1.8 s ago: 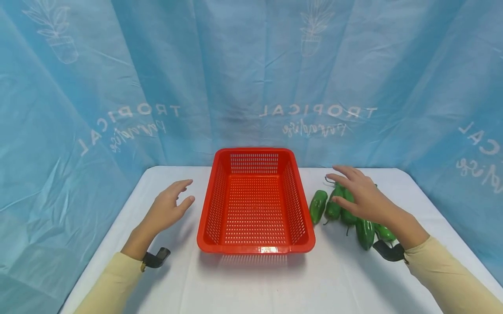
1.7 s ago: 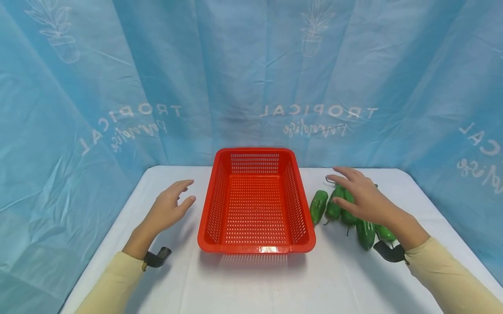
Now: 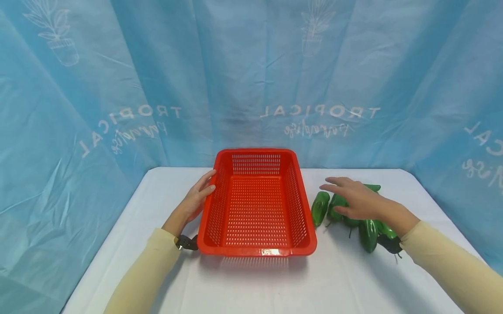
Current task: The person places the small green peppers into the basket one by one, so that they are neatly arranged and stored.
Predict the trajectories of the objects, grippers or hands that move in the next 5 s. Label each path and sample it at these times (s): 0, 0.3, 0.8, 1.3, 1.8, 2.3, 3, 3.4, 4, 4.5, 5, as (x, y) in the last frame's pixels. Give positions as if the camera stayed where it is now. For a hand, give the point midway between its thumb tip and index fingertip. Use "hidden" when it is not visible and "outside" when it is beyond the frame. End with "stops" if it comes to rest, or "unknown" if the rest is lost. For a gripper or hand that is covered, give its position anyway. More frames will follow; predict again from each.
small green pepper: (319, 208) (319, 208) (317, 213) (316, 209) (316, 200) (319, 188) (325, 194) (324, 192) (323, 192) (305, 169) (271, 160)
right hand: (329, 200) (321, 207) (317, 208) (315, 211) (317, 199) (320, 192) (327, 195) (326, 195) (327, 193) (306, 167) (271, 158)

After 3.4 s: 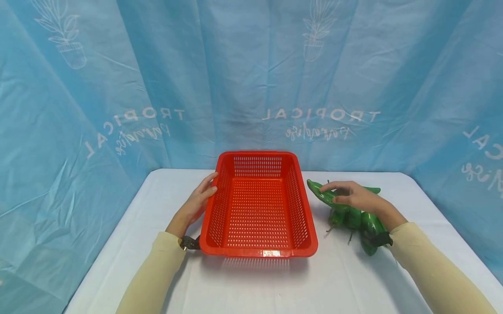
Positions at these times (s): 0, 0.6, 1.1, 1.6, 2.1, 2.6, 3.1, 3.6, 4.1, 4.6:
small green pepper: (325, 194) (324, 194) (306, 171) (272, 163) (254, 168) (248, 177) (245, 181) stops
right hand: (327, 197) (327, 195) (307, 169) (272, 160) (254, 166) (249, 176) (245, 180) (245, 179) (248, 175) (249, 167)

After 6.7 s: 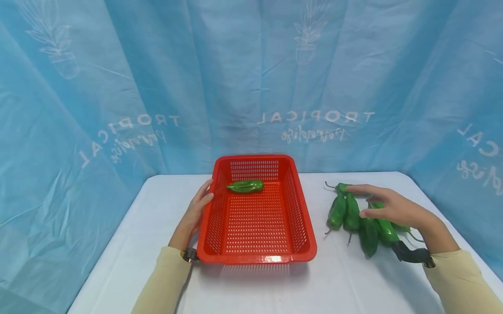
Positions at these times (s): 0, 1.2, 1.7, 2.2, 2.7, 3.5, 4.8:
small green pepper: (337, 211) (337, 211) (337, 211) (336, 211) (334, 211) (324, 213) (330, 193)
right hand: (353, 202) (363, 210) (349, 213) (339, 208) (331, 208) (319, 216) (327, 191)

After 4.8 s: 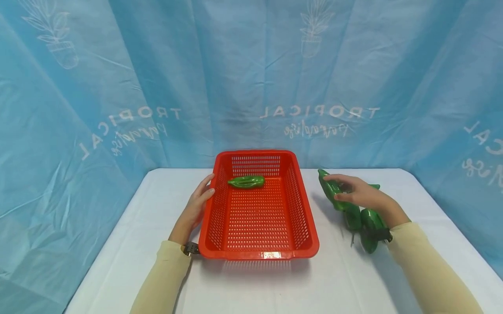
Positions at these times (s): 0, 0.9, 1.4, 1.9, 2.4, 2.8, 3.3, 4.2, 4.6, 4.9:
small green pepper: (332, 190) (326, 183) (304, 172) (274, 169) (251, 180) (245, 187) (248, 192) (244, 223) (243, 236) (245, 238)
right hand: (330, 189) (323, 182) (302, 173) (270, 171) (247, 180) (242, 188) (245, 195) (241, 227) (241, 238) (242, 239)

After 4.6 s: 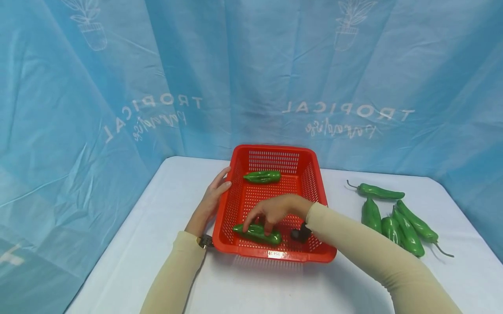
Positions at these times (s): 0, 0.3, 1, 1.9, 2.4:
right hand: (255, 235) (255, 236) (253, 243) (263, 218) (300, 199)

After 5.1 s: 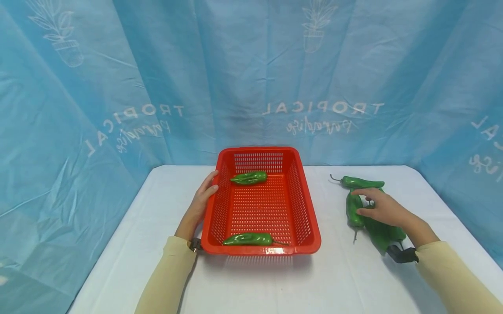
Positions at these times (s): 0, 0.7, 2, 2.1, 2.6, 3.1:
small green pepper: (354, 209) (347, 205) (348, 191) (349, 188) (339, 177) (318, 170)
right hand: (354, 204) (343, 207) (344, 192) (345, 189) (335, 178) (316, 171)

